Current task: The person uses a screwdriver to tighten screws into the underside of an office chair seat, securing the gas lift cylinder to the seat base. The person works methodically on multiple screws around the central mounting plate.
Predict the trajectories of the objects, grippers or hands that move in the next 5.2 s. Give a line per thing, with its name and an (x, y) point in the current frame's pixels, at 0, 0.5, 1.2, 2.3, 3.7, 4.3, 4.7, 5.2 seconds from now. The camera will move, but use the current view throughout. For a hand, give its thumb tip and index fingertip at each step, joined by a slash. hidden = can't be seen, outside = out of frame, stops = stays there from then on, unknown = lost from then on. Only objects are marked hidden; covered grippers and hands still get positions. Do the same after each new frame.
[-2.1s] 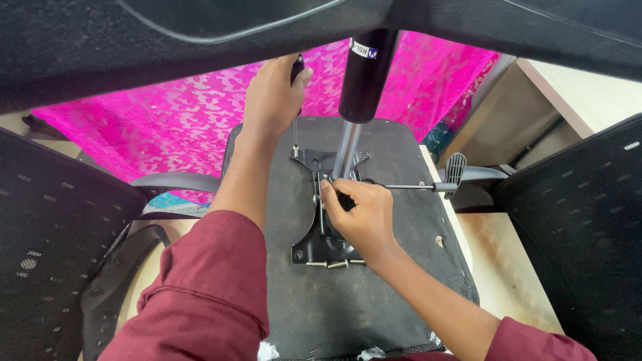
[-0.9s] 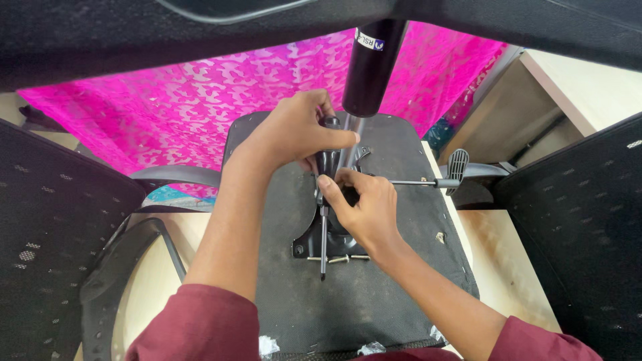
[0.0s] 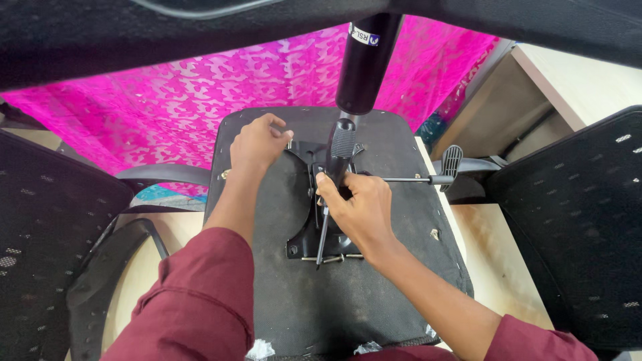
black-handled screwdriver: (332, 186) (332, 187) (332, 185) (371, 176) (528, 258) (516, 265) (525, 266) (525, 267)
silver screw: (290, 143) (291, 143) hidden (322, 242) (473, 296) (467, 297) stops
left hand: (291, 135)/(281, 127) (287, 139)/(289, 140) (295, 138)/(281, 136) (326, 246)/(319, 238) (475, 308)/(468, 298) (465, 302)/(463, 296) stops
right hand: (320, 177)/(323, 188) (319, 178)/(326, 189) (320, 177)/(326, 189) (380, 153)/(352, 177) (518, 249)/(520, 251) (539, 229)/(558, 220) (562, 235)/(566, 216) (570, 231)/(559, 217)

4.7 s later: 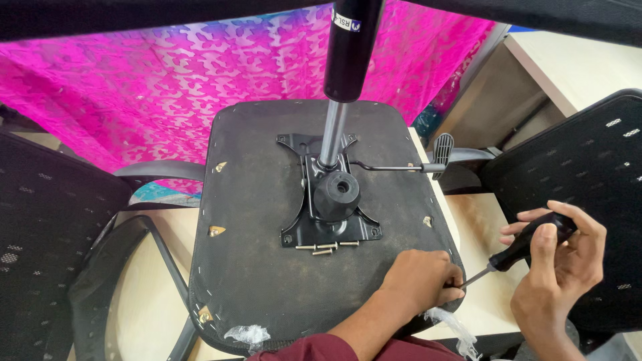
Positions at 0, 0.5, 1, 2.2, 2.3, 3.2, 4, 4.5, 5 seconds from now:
black-handled screwdriver: (512, 253) (510, 253) (505, 254) (497, 249) (498, 247) (508, 245) (512, 245) stops
left hand: (461, 296)/(455, 287) (458, 297)/(456, 286) (454, 292)/(458, 284) (512, 254)/(506, 217) (509, 256)/(501, 218) (514, 263)/(508, 221) (527, 264)/(521, 220) (529, 259)/(517, 219) (534, 263)/(519, 218)
right hand: (547, 220)/(553, 201) (554, 216)/(545, 202) (540, 219)/(540, 204) (533, 211)/(532, 186) (531, 208)/(519, 190) (535, 210)/(534, 200) (550, 217)/(546, 198) (535, 221)/(547, 201) (539, 212)/(551, 189)

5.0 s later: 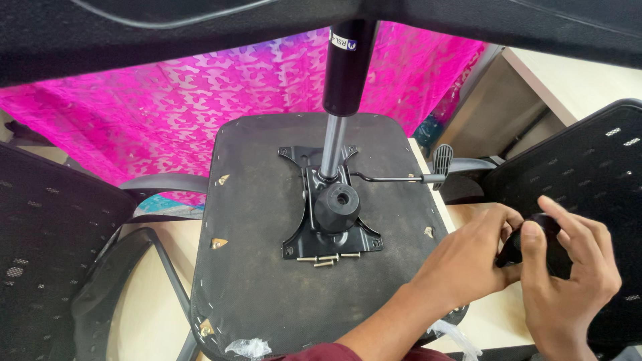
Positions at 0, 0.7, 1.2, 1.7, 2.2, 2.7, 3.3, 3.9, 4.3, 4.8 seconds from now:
left hand: (530, 272)/(515, 226) (532, 265)/(518, 222) (532, 268)/(515, 225) (529, 270)/(528, 223) (533, 270)/(525, 225) (533, 273)/(516, 233) (536, 274)/(531, 228) (536, 268)/(520, 228) stops
right hand: (533, 221)/(544, 198) (530, 226)/(540, 204) (534, 221)/(544, 199) (551, 234)/(562, 206) (549, 220)/(550, 197) (537, 229)/(552, 210) (568, 230)/(571, 197) (540, 226)/(555, 204) (542, 226)/(555, 204) (547, 223)/(560, 202)

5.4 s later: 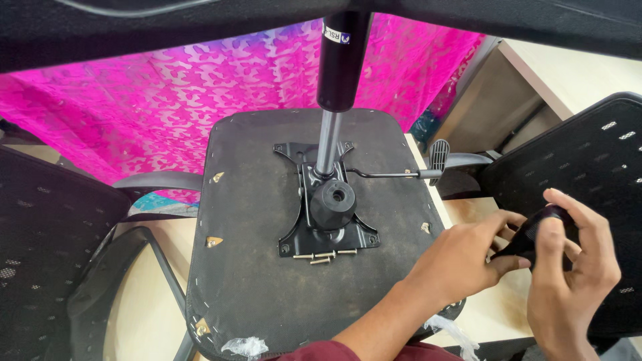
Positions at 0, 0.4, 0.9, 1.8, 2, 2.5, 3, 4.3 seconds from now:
right hand: (545, 216)/(553, 193) (552, 215)/(559, 191) (540, 221)/(557, 202) (553, 217)/(569, 192) (547, 218)/(562, 195) (543, 223)/(557, 206) (542, 214)/(552, 195) (544, 216)/(556, 197)

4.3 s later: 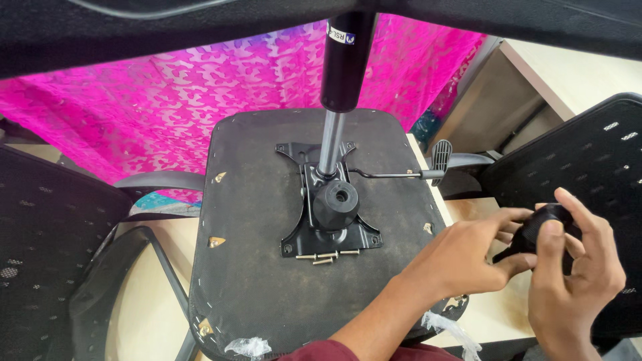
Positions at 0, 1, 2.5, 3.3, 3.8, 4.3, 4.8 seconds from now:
left hand: (536, 266)/(529, 219) (534, 272)/(523, 231) (531, 272)/(521, 229) (534, 272)/(522, 225) (535, 270)/(525, 233) (540, 270)/(518, 233) (539, 273)/(518, 229)
right hand: (547, 215)/(559, 196) (558, 219)/(563, 197) (561, 218)/(587, 188) (565, 221)/(583, 188) (573, 226)/(572, 193) (561, 220)/(570, 197) (542, 224)/(568, 202)

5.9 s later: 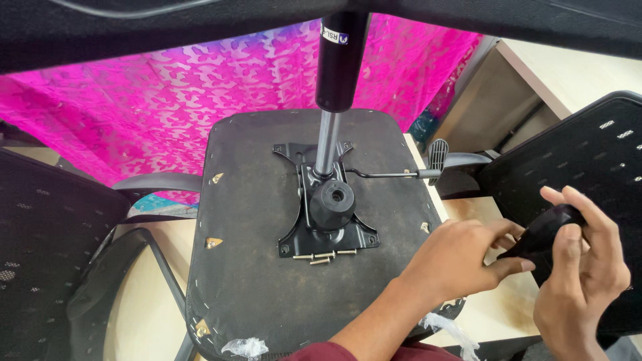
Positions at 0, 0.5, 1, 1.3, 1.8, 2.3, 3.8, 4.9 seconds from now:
black-handled screwdriver: (520, 250) (518, 253) (515, 250) (517, 249) (517, 250) (520, 251) (522, 257) (506, 218)
left hand: (537, 271)/(517, 235) (533, 276)/(506, 248) (532, 275)/(509, 237) (533, 269)/(509, 240) (531, 272)/(510, 238) (536, 272)/(514, 246) (524, 297)/(506, 250) (415, 283)/(408, 275)
right hand: (565, 219)/(571, 191) (550, 218)/(572, 194) (545, 216)/(571, 189) (545, 219)/(570, 192) (551, 217)/(573, 194) (562, 224)/(583, 197) (558, 225)/(575, 202) (547, 199)/(575, 184)

